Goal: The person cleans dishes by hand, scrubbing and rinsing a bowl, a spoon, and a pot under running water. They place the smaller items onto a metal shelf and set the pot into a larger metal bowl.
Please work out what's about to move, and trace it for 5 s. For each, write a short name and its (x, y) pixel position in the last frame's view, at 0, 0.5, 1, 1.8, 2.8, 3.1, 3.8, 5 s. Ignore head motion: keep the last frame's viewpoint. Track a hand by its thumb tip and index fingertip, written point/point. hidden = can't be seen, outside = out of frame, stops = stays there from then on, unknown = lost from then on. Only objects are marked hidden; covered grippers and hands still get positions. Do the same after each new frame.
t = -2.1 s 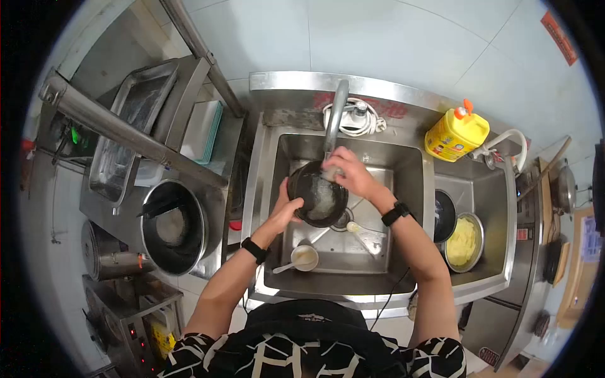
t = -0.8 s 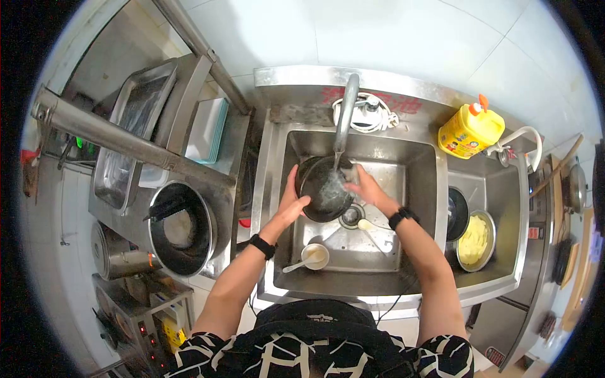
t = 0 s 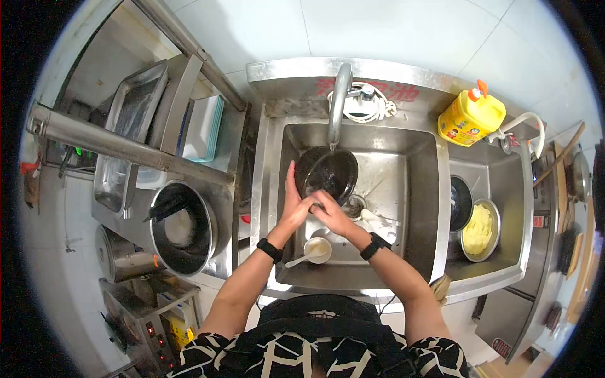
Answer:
black ceramic pot: (327, 176) (335, 169) (325, 157) (329, 169) (341, 168) (346, 186) (330, 177) (344, 206)
gray mesh scrubbing cloth: (317, 203) (361, 187) (357, 186) (351, 185) hidden hidden (322, 204) hidden
left hand: (309, 197)/(292, 162) (319, 191)/(297, 162) (334, 179)/(339, 166) (298, 158)/(318, 155) (313, 160)/(313, 147) (332, 159)/(338, 151) (309, 181)/(300, 171) (304, 204)/(318, 207)
right hand: (313, 210)/(312, 198) (354, 184)/(351, 173) (333, 166)/(343, 143) (357, 177)/(363, 163) (369, 156)/(351, 156) (345, 184)/(343, 186) (320, 209)/(327, 198) (372, 199)/(356, 193)

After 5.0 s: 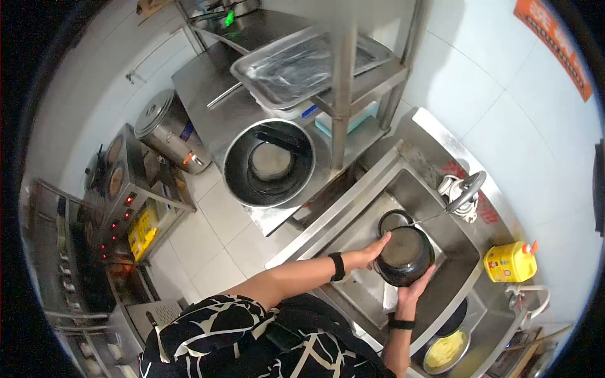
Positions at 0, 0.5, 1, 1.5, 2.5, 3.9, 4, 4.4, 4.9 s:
black ceramic pot: (404, 255) (386, 238) (269, 169) (277, 168) (282, 173) stops
black ceramic pot with yellow lettering: (394, 222) (394, 222) (394, 222) (394, 222) (397, 226) (409, 243) (412, 240) (409, 233) (403, 237)
gray mesh scrubbing cloth: hidden (393, 281) (386, 310) (380, 301) hidden (401, 230) (399, 236) (400, 238) (428, 231)
left hand: (390, 233)/(388, 241) (348, 207)/(363, 220) (240, 142)/(255, 154) (258, 135)/(266, 139) (246, 164)/(239, 151) (403, 242)/(397, 219) (400, 238)/(396, 215) (403, 234)/(400, 207) (395, 232)/(393, 213)
right hand: (433, 264)/(423, 253) (414, 275)/(403, 269) (399, 304)/(391, 302) (392, 295)/(383, 293) (384, 247)/(393, 238) (400, 235)/(408, 222) (398, 239)/(402, 227) (402, 243)/(403, 235) (427, 245)/(426, 233)

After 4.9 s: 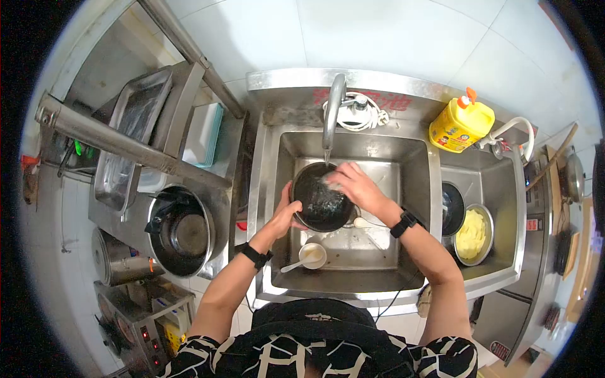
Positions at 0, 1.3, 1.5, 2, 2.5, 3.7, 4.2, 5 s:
black ceramic pot with yellow lettering: (322, 197) (325, 200) (323, 191) (320, 191) (322, 171) (329, 175) (336, 164) (310, 205)
gray mesh scrubbing cloth: (330, 180) (336, 172) (347, 197) (314, 202) (348, 208) hidden hidden (380, 242)
left hand: (302, 206)/(294, 185) (302, 206)/(301, 173) (302, 203)/(294, 174) (305, 205)/(291, 177) (304, 197)/(285, 168) (312, 164)/(323, 167) (344, 197)/(349, 187) (276, 212)/(300, 206)
right hand: (341, 192)/(329, 183) (333, 183)/(333, 168) (346, 206)/(350, 189) (322, 213)/(315, 199) (349, 195)/(349, 191) (354, 164)/(337, 165) (353, 180)/(339, 175) (388, 221)/(384, 226)

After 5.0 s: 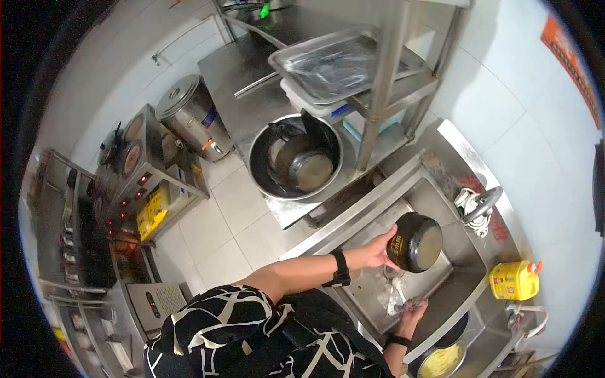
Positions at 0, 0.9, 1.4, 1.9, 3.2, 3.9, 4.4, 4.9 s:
black ceramic pot with yellow lettering: (414, 242) (289, 161) (285, 158) (251, 148) (278, 139) stops
gray mesh scrubbing cloth: (408, 306) (323, 175) (311, 170) (281, 143) (376, 289) (404, 267) (426, 248) (424, 237)
white soup spoon: (341, 269) (341, 269) (341, 269) (341, 269) (341, 269) (374, 260) (412, 241) (430, 239)
small white bowl: (350, 271) (350, 271) (350, 271) (350, 271) (350, 271) (387, 259) stops
left hand: (395, 225)/(405, 236) (254, 150)/(276, 153) (258, 151)/(271, 152) (239, 135)/(243, 137) (285, 189)/(287, 186) (366, 263)/(364, 259) (405, 246)/(402, 252) (419, 244)/(415, 251)
right hand: (427, 298)/(421, 299) (318, 144)/(321, 147) (303, 137)/(307, 152) (274, 129)/(277, 136) (372, 283)/(373, 287) (393, 266)/(397, 266) (439, 245)/(433, 240) (434, 234)/(439, 232)

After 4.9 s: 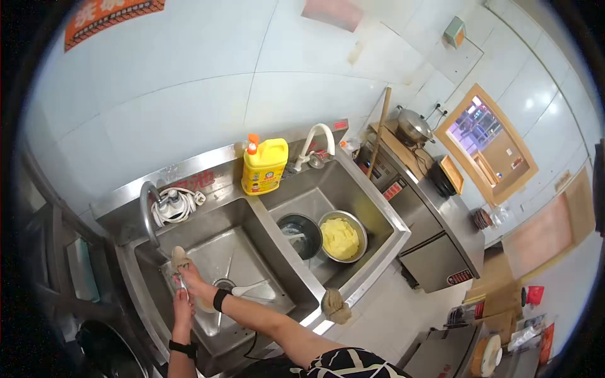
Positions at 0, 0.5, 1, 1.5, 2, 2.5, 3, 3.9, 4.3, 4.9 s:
gray mesh scrubbing cloth: (180, 277) (166, 270) (165, 265) (164, 267) (158, 269) (162, 278) (167, 268) (168, 268) (168, 267) (174, 261)
white soup spoon: (181, 273) (163, 268) (172, 261) (173, 263) (171, 270) (172, 276) (166, 273) (170, 284) (165, 265) (176, 259)
left hand: (182, 289)/(189, 294) (164, 281)/(167, 280) (178, 304)/(195, 300) (197, 327)/(197, 315) (212, 339)/(194, 319) (191, 318)/(202, 321) (169, 290)/(174, 283) (178, 288)/(180, 284) (168, 276)/(174, 279) (177, 267)/(184, 271)
right hand: (178, 267)/(178, 259) (161, 253)/(158, 246) (167, 248)/(163, 246) (165, 251)/(161, 249) (155, 250)/(151, 250) (161, 258)/(155, 256) (164, 258)/(161, 257) (165, 272)/(156, 267) (164, 260)/(164, 256) (175, 257)/(177, 251)

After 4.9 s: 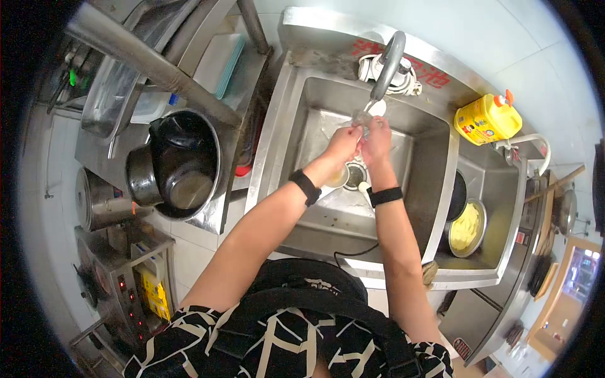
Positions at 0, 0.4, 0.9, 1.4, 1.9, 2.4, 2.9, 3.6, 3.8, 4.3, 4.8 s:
gray mesh scrubbing cloth: (362, 123) (377, 112) (361, 117) (365, 115) (365, 130) (366, 164) (363, 187) (359, 218) (357, 215) (393, 185) (363, 187)
white soup spoon: (368, 123) (356, 132) (370, 110) (364, 123) (358, 135) (348, 138) (355, 133) (97, 149) (106, 94) (139, 59) (139, 56)
white soup spoon: (366, 192) (366, 192) (366, 192) (366, 192) (366, 192) (366, 192) (366, 192) (366, 192) (366, 192) (366, 192) (359, 172)
left hand: (359, 131)/(362, 139) (347, 137)/(347, 149) (356, 119)/(353, 138) (361, 117)/(353, 115) (363, 118)/(367, 122) (351, 118)/(352, 119) (345, 158)/(349, 161) (102, 224)/(82, 200) (95, 143)/(91, 125) (125, 94)/(126, 90) (205, 186)/(207, 164)
right hand: (368, 120)/(372, 117) (372, 111)/(378, 106) (371, 113)/(366, 108) (371, 118)/(358, 110) (359, 134)/(357, 126) (374, 161)/(374, 156) (360, 124)/(365, 120) (367, 209)/(362, 206) (368, 212)/(361, 209) (391, 184)/(392, 178) (365, 190)/(366, 185)

